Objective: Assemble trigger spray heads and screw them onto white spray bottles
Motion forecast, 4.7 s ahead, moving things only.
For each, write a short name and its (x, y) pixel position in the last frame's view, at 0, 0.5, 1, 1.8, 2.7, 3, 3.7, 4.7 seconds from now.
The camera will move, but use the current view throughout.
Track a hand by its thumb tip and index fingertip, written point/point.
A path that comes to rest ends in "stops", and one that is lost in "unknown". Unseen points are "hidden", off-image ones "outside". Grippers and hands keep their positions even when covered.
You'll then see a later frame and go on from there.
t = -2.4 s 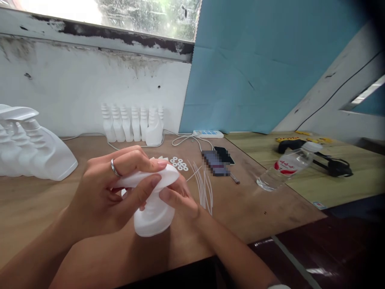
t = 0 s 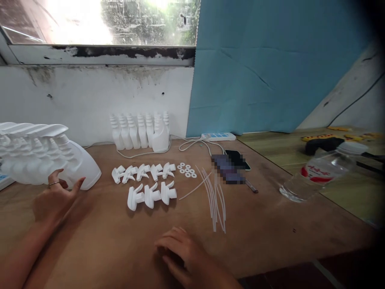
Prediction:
white trigger spray head: (118, 173) (118, 173) (116, 175) (114, 178) (152, 225) (152, 225) (150, 227) (153, 223)
small white ring washer: hidden hidden hidden hidden (190, 175) (178, 181) (154, 219) (153, 219)
left hand: (83, 181)/(68, 175) (119, 183)/(118, 172) (119, 179)/(120, 172) (119, 183)/(116, 180) (150, 232)/(144, 232) (151, 233)/(145, 231) (150, 233)/(154, 223) (151, 232)/(155, 227)
right hand: (169, 259)/(155, 251) (169, 248)/(153, 233) (166, 250)/(153, 247) (165, 249)/(154, 251) (192, 175)/(193, 176) (181, 181)/(180, 183) (168, 220)/(154, 226) (162, 218)/(155, 230)

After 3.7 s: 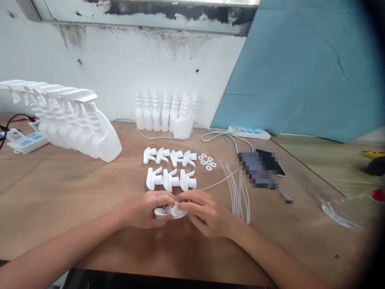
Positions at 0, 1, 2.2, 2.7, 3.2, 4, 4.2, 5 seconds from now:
white trigger spray head: (171, 211) (175, 208) (174, 211) (173, 211) (173, 212) (169, 212) (171, 212) (248, 212)
thin translucent dip tube: (218, 182) (218, 182) (213, 185) (251, 137) (200, 141) (178, 157) (195, 152) (223, 159)
left hand: (170, 217)/(176, 208) (172, 216)/(177, 212) (172, 219)/(174, 206) (170, 218)/(180, 203) (171, 218)/(178, 205) (173, 222)/(175, 214) (173, 222)/(177, 212) (189, 113)/(181, 102)
right hand: (191, 209)/(177, 212) (185, 206)/(176, 215) (222, 178)/(218, 181) (249, 154)/(243, 150) (186, 170)/(189, 192) (173, 184)/(180, 207) (184, 179)/(184, 202) unknown

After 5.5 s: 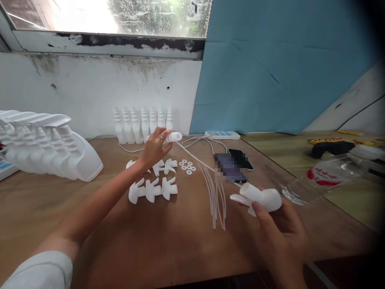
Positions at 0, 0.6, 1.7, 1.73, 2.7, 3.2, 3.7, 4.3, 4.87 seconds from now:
white trigger spray head: (260, 198) (256, 202) (234, 194) (236, 195) (176, 192) (174, 193) (174, 194) (174, 197) hidden
white plastic bottle: (165, 139) (144, 144) (147, 232) (147, 233) hidden hidden hidden hidden hidden
left hand: (171, 142)/(173, 132) (155, 149)/(160, 141) (182, 222)/(188, 197) (185, 229)/(189, 201) (183, 213)/(193, 178) (177, 201)/(192, 185) (178, 203)/(192, 188) (176, 202)/(191, 186) (139, 232)/(150, 191)
right hand: (255, 202)/(261, 192) (251, 203)/(258, 192) (226, 210)/(223, 186) (227, 213)/(221, 186) (181, 206)/(170, 196) (170, 216)/(162, 193) (165, 215)/(159, 184) (165, 217)/(162, 184) (150, 246)/(147, 236)

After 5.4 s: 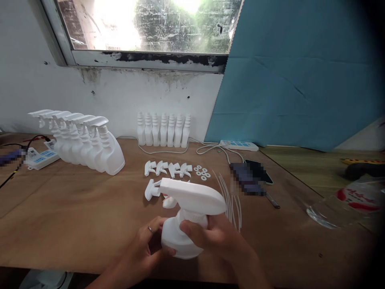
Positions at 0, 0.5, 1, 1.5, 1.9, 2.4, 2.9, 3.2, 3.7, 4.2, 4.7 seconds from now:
white trigger spray head: (192, 197) (84, 178) outside (16, 125) (19, 125) (25, 126) stops
white plastic bottle: (182, 234) (117, 212) (38, 179) (43, 158) (45, 158) stops
white trigger spray head: (152, 190) (152, 190) (152, 190) (152, 190) (152, 190) (152, 190) (152, 190) (154, 190) (177, 209) (184, 214) (184, 217)
left hand: (174, 252)/(177, 226) (110, 232)/(103, 217) (44, 193)/(28, 199) (49, 168)/(36, 174) unknown
right hand: (177, 226)/(167, 205) (174, 228)/(167, 211) (188, 239)/(188, 250) (188, 241)/(183, 247) (188, 240)/(184, 247) (187, 241)/(184, 249) (187, 240)/(184, 246) (203, 187)/(199, 190) (202, 181)/(200, 182) (203, 184)/(201, 185) (204, 183)/(198, 182)

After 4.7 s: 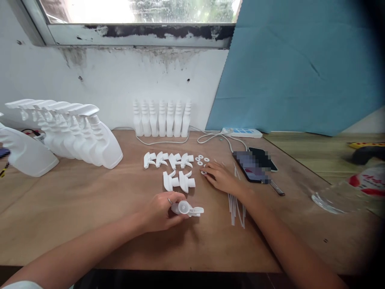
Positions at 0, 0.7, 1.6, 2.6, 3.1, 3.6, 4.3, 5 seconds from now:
thin translucent dip tube: (243, 191) (243, 191) (243, 191) (242, 193) (252, 201) (240, 187) (208, 147) (190, 155)
small white ring washer: (203, 172) (189, 186) (181, 202) hidden hidden hidden hidden hidden
right hand: (206, 174)/(200, 173) (196, 187)/(194, 189) (187, 208)/(183, 210) (233, 174)/(244, 182) (239, 181)/(244, 187) unknown

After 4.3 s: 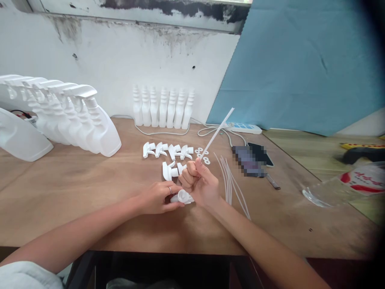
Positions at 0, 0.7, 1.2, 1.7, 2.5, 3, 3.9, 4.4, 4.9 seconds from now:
white trigger spray head: (184, 197) (182, 197) (179, 200) (185, 198) (214, 156) (230, 150) (277, 142) (276, 141) (301, 104)
white plastic bottle: (138, 107) (138, 107) (138, 107) (138, 107) (138, 107) (138, 107) (157, 121) (162, 138) (202, 169)
thin translucent dip tube: (215, 135) (194, 142) (168, 150) (190, 155) (189, 114) (204, 120) (220, 127) (221, 140) hidden
left hand: (182, 206)/(184, 196) (183, 205)/(181, 199) (183, 204)/(179, 202) (182, 205)/(179, 199) (162, 124)/(163, 124) (140, 116)/(133, 111) (140, 134)/(141, 121) (140, 145)/(144, 132) (163, 175)/(170, 161)
right hand: (199, 158)/(200, 179) (189, 167)/(198, 186) (176, 175)/(189, 193) (182, 177)/(180, 180) (215, 157)/(216, 153) (230, 147)/(227, 147) (272, 144)/(276, 141) (266, 144)/(274, 138) (276, 135)/(286, 106)

